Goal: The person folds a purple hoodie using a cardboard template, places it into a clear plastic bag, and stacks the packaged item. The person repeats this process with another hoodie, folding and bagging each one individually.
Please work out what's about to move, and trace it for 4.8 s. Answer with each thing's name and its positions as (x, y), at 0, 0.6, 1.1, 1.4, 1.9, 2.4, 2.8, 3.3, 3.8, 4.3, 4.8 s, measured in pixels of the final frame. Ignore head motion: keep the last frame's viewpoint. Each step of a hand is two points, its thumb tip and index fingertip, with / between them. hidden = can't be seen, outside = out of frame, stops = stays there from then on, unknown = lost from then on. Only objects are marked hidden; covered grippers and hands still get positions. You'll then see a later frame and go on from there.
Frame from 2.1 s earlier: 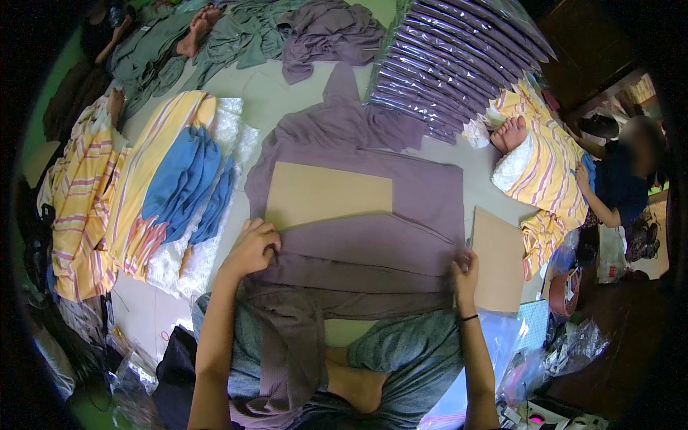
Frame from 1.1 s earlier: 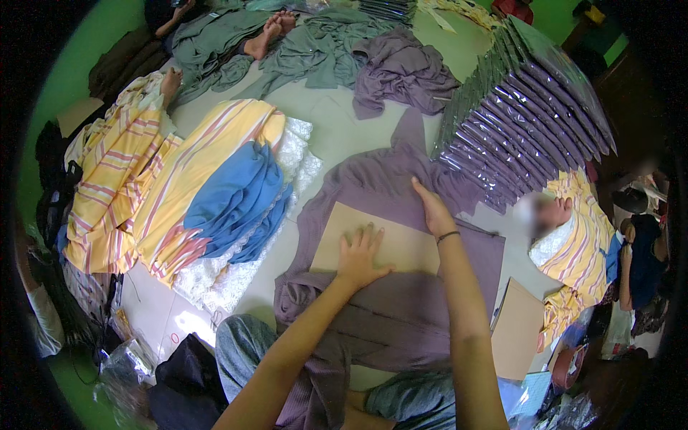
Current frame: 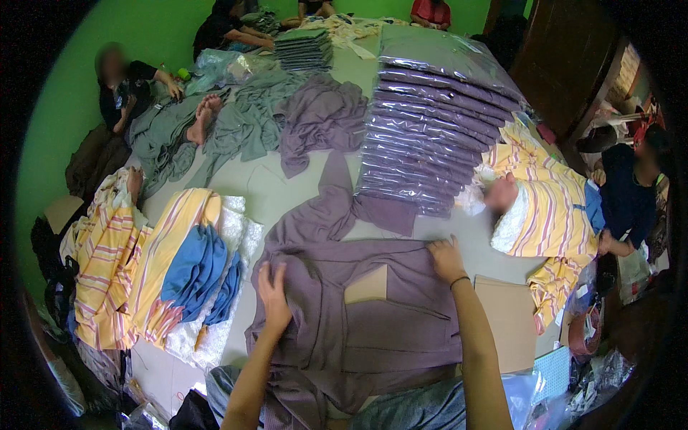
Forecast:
purple hoodie: (360, 310) (361, 321) (352, 324) (346, 331) (340, 345) (335, 327) (334, 327) (337, 344) (342, 361) (346, 359) (343, 353)
left hand: (287, 291)/(285, 274) (279, 300)/(285, 288) (337, 386)/(339, 361) (342, 415)/(344, 406) outside/(353, 429) outside outside outside/(346, 429) outside/(345, 425) outside (364, 429)/(351, 418)
right hand: (438, 257)/(430, 247) (458, 291)/(456, 278) (395, 364)/(392, 346) (363, 414)/(357, 396) outside/(362, 427) (335, 287)/(335, 275) (355, 293)/(356, 290) outside/(391, 425) (355, 429)/(367, 422) (372, 414)/(378, 413) outside/(366, 426)

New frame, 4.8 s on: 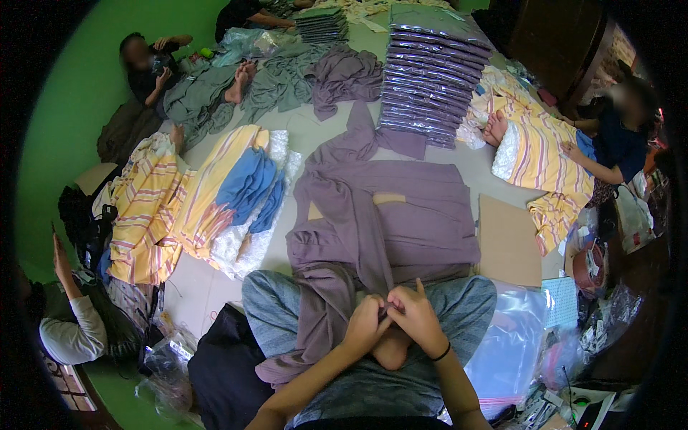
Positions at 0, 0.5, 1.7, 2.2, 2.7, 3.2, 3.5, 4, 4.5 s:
left hand: (392, 317)/(380, 301) (376, 318)/(365, 312) (367, 333)/(375, 322) (371, 335)/(373, 325) (372, 332)/(373, 320) (367, 326)/(370, 316) (374, 323)/(370, 317) stops
right hand: (391, 309)/(394, 302) (407, 305)/(408, 294) (400, 324)/(394, 316) (401, 326)/(393, 316) (398, 319)/(394, 313) (397, 319)/(395, 313) (397, 320)/(394, 313) (397, 320)/(394, 314) (396, 325)/(391, 314)

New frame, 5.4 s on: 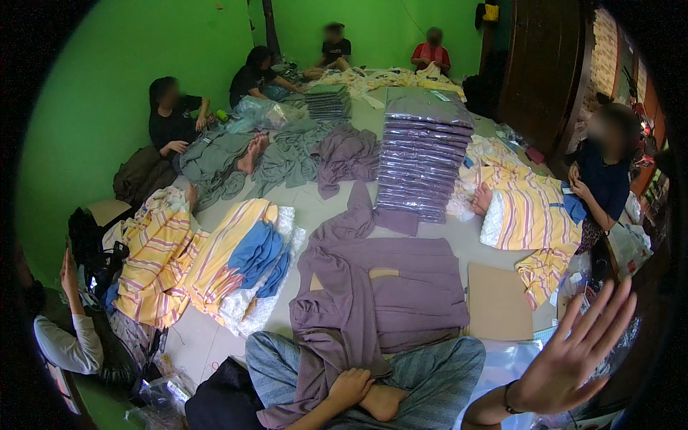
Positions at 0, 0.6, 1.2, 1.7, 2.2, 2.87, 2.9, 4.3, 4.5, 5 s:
right hand: (603, 391)/(621, 312) outside/(550, 412) outside/(604, 362) outside/(588, 381) outside unknown

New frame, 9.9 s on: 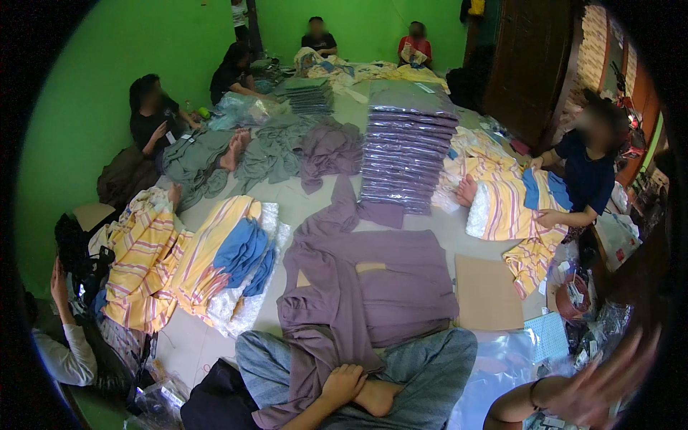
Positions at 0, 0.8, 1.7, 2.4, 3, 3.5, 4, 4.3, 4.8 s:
left hand: (365, 377)/(358, 374) (363, 378)/(355, 375) (344, 315)/(347, 309) (323, 253)/(317, 249) (321, 255)/(317, 247) (320, 300)/(318, 299) (323, 303)/(322, 308) (311, 302)/(305, 300) (424, 334)/(430, 326)

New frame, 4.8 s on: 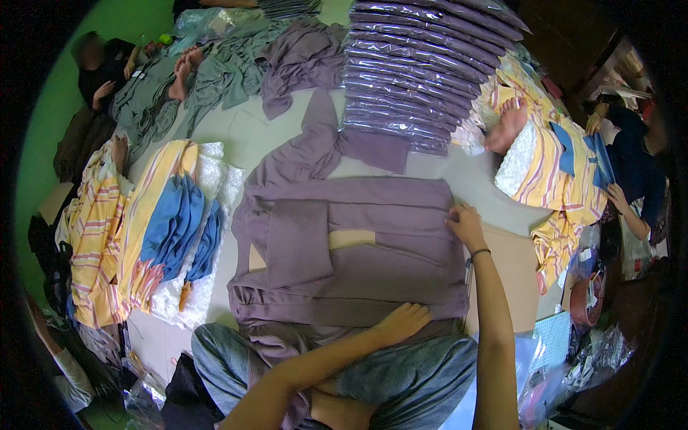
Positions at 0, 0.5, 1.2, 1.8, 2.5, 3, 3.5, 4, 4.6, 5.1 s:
purple hoodie: (346, 260) (326, 265) (312, 263) (315, 261) (313, 265) (313, 262) (315, 263) (320, 261) (318, 251) (322, 258)
left hand: (419, 325)/(427, 315) (381, 321)/(379, 303) (294, 308)/(290, 300) (299, 278)/(290, 259) (292, 272)/(286, 260) (290, 258)/(290, 251) (297, 268)/(293, 249) (302, 217)/(306, 198) (277, 230)/(275, 214) (325, 294)/(325, 284)
right hand: (445, 224)/(451, 213) (395, 181)/(401, 170) (304, 205)/(307, 199) (305, 241)/(309, 233) (311, 249)/(305, 225) (312, 251)/(311, 236) (325, 313)/(321, 308) (312, 323)/(308, 320) (335, 287)/(332, 280) (332, 283)/(332, 274)

